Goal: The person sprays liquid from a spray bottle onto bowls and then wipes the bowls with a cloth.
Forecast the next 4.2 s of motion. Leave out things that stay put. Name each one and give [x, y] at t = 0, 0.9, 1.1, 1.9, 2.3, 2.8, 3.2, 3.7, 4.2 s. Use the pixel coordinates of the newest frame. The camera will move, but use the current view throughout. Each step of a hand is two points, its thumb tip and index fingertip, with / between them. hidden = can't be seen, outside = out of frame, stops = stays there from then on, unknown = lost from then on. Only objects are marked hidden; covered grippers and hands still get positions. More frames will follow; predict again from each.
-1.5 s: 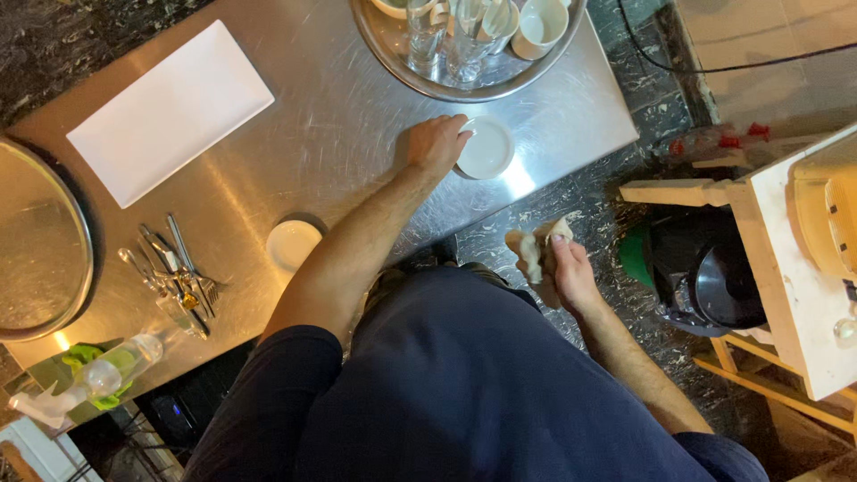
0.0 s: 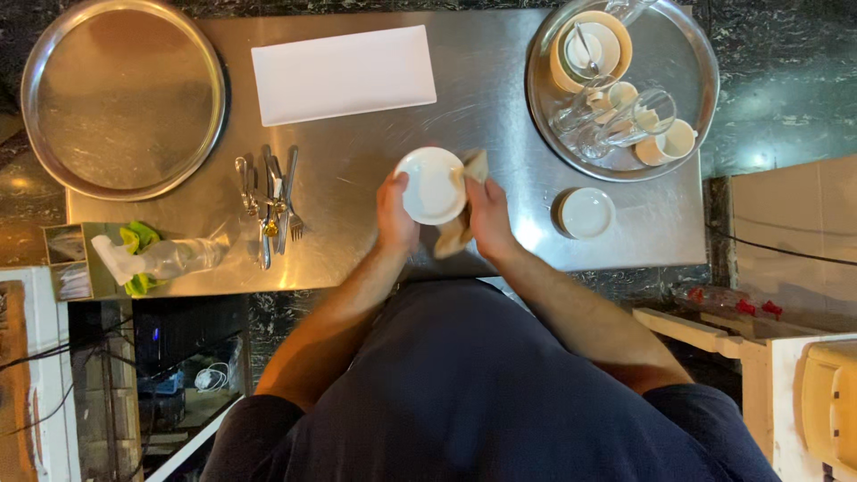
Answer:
beige cloth: [462, 208] [468, 165] [475, 151] [484, 170] [541, 235] [634, 245] [645, 250] [544, 239] [483, 250]
small white saucer: [431, 185] [449, 171] [446, 179] [470, 191] [527, 241] [620, 262] [633, 266] [538, 258] [462, 263]
small metal spoon: [587, 48] [587, 48] [587, 48] [587, 48] [587, 48] [598, 58] [588, 42] [262, 220] hidden
left hand: [408, 177]/[417, 162] [420, 151]/[461, 134] [432, 153]/[460, 178] [456, 168]/[477, 156] [538, 212]/[555, 198] [608, 43]/[605, 41] [578, 52]/[570, 57] [273, 228]/[270, 225] [407, 246]/[413, 229]
right hand: [467, 182]/[460, 177] [459, 190]/[457, 187] [453, 188]/[452, 186] [501, 181]/[508, 177] [548, 235]/[554, 223] [643, 244]/[630, 247] [654, 247]/[639, 248] [545, 233]/[531, 232] [498, 256]/[491, 238]

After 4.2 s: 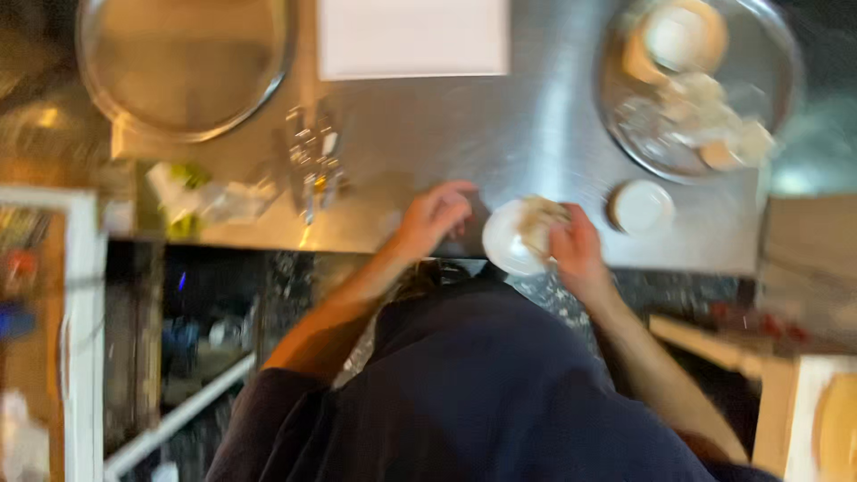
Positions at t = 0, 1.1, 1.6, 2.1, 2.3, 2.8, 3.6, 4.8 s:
beige cloth: [540, 226] [609, 173] [605, 140] [575, 152] [633, 171] [679, 170] [576, 144] [582, 168]
small white saucer: [517, 237] [608, 160] [578, 148] [580, 127] [565, 131] [543, 135] [556, 138] [564, 186]
left hand: [467, 211]/[473, 195] [575, 145]/[603, 136] [543, 123]/[586, 123] [539, 121]/[566, 117] [527, 119]/[562, 102] [491, 122]/[531, 100] [527, 124]/[556, 108] [552, 163]/[564, 154]
right hand: [556, 233]/[550, 214] [626, 174]/[630, 156] [614, 163]/[614, 162] [575, 151]/[570, 148] [636, 172]/[641, 156] [689, 178]/[687, 176] [596, 145]/[590, 147] [610, 176]/[591, 193]

